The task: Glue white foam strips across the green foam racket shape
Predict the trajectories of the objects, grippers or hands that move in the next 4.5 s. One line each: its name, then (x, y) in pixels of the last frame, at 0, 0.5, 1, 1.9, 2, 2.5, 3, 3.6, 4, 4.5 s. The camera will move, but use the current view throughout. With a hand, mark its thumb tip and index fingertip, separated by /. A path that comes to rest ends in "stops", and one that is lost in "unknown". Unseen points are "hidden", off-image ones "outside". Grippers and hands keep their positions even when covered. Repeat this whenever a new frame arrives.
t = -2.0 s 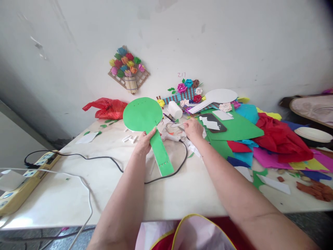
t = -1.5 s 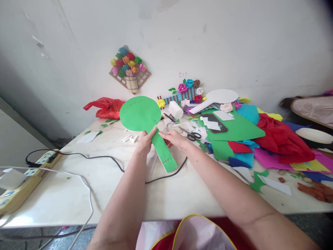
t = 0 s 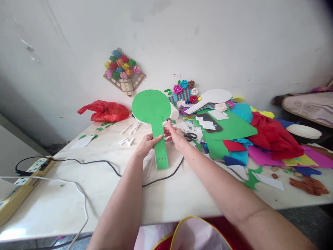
green foam racket shape: (153, 116) (159, 115) (161, 114) (156, 113) (157, 114) (157, 117) (158, 115) (157, 115) (159, 115) (160, 117)
left hand: (162, 137)/(163, 139) (165, 139)/(166, 141) (162, 135)/(164, 135) (151, 128)/(160, 135) (152, 129)/(160, 135) (151, 130)/(160, 135) (153, 129)/(161, 134) (152, 129)/(160, 135) (154, 130)/(162, 134) (155, 130)/(162, 135)
right hand: (168, 122)/(164, 132) (165, 127)/(167, 132) (167, 124)/(168, 130) (165, 129)/(163, 125) (171, 125)/(171, 115) (168, 127)/(166, 126) (163, 133)/(163, 130) (164, 131)/(163, 129) stops

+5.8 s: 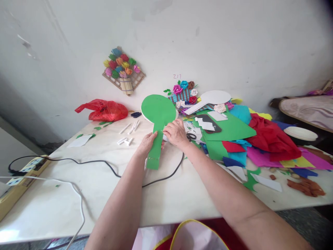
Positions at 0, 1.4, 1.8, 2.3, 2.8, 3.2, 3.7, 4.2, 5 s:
right hand: (164, 132)/(164, 133) (165, 129)/(165, 132) (164, 131)/(163, 134) (163, 132)/(163, 135) (165, 131)/(163, 133) (165, 131)/(164, 133) (167, 127)/(166, 129) (173, 126)/(173, 129) (166, 130)/(164, 121)

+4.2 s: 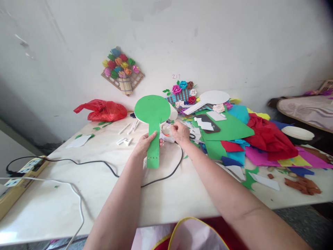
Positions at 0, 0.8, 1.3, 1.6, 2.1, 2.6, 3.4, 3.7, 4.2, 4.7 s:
black-handled scissors: (191, 137) (191, 137) (191, 137) (191, 137) (191, 137) (191, 137) (191, 137) (191, 137) (191, 137) (183, 133)
left hand: (157, 133)/(158, 134) (161, 138)/(162, 136) (161, 138)/(161, 137) (162, 137)/(162, 135) (163, 137)/(162, 135) (164, 137)/(162, 135) (163, 137)/(159, 128) (161, 137)/(160, 133) (157, 133)/(157, 133) (157, 132)/(153, 131)
right hand: (172, 126)/(172, 129) (165, 131)/(163, 121) (163, 128)/(164, 129) (163, 128)/(165, 133) (165, 129)/(166, 133) (166, 131)/(165, 132) (164, 131)/(162, 131) (163, 134)/(160, 131) (166, 132)/(162, 125) (184, 136)/(185, 132)

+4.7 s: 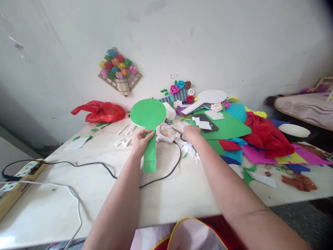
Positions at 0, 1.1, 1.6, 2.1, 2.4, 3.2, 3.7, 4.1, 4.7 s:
green foam racket shape: (148, 122) (144, 120) (143, 118) (143, 116) (144, 116) (142, 114) (142, 114) (142, 116) (144, 119)
black-handled scissors: (181, 133) (173, 130) (168, 135) (167, 133) (164, 132) (161, 132) (162, 131) (181, 126) (183, 130)
left hand: (154, 133)/(151, 132) (148, 130)/(146, 133) (148, 129)/(145, 132) (147, 129)/(145, 131) (148, 129)/(146, 131) (147, 128)/(146, 130) (146, 129)/(146, 130) (148, 130)/(146, 132) (149, 131)/(150, 132)
right hand: (182, 136)/(184, 132) (176, 128)/(173, 136) (171, 131)/(168, 140) (174, 129)/(168, 139) (171, 126)/(163, 139) (168, 126)/(162, 139) (171, 128)/(162, 138) (178, 119)/(177, 124) (186, 130)/(186, 129)

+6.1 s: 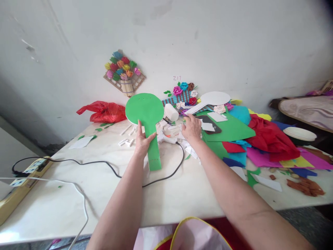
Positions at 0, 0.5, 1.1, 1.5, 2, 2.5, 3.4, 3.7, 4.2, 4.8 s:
green foam racket shape: (147, 118) (147, 116) (142, 122) (145, 121) (146, 121) (149, 122) (141, 124) (141, 124) (141, 123) (142, 120)
left hand: (156, 134)/(138, 122) (153, 130)/(146, 121) (152, 131)/(151, 131) (153, 130)/(153, 131) (152, 129)/(153, 132) (155, 131)/(156, 132) (148, 130)/(150, 131) (150, 130)/(150, 131) (155, 133)/(152, 133) (158, 135)/(151, 131)
right hand: (183, 125)/(183, 121) (155, 137)/(159, 142) (154, 140)/(157, 147) (155, 137)/(158, 144) (158, 133)/(158, 142) (159, 132)/(160, 140) (155, 139)/(157, 149) (153, 145)/(159, 149) (155, 140)/(158, 146) (154, 143)/(157, 147)

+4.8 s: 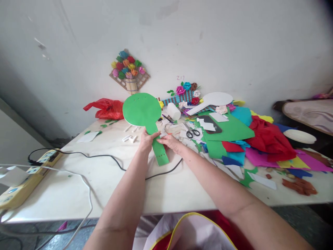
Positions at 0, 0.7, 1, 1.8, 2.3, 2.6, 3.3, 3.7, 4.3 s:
green foam racket shape: (146, 118) (135, 121) (134, 122) (139, 118) (141, 118) (138, 119) (129, 122) (124, 123) (124, 126)
black-handled scissors: (189, 130) (189, 130) (189, 130) (189, 130) (189, 129) (190, 128) (185, 120) (165, 136) (163, 136)
left hand: (160, 132)/(154, 129) (151, 128)/(147, 129) (148, 127)/(145, 128) (154, 128)/(153, 130) (152, 126)/(153, 129) (148, 126)/(151, 130) (141, 126)/(144, 131) (136, 126)/(140, 130) (132, 127)/(136, 129)
right hand: (156, 140)/(159, 144) (154, 144)/(161, 148) (154, 145)/(163, 147) (164, 131)/(164, 138) (192, 132)/(193, 131) (193, 130)/(193, 128) (182, 124)/(186, 120) (167, 143)/(165, 140) (167, 144)/(164, 139)

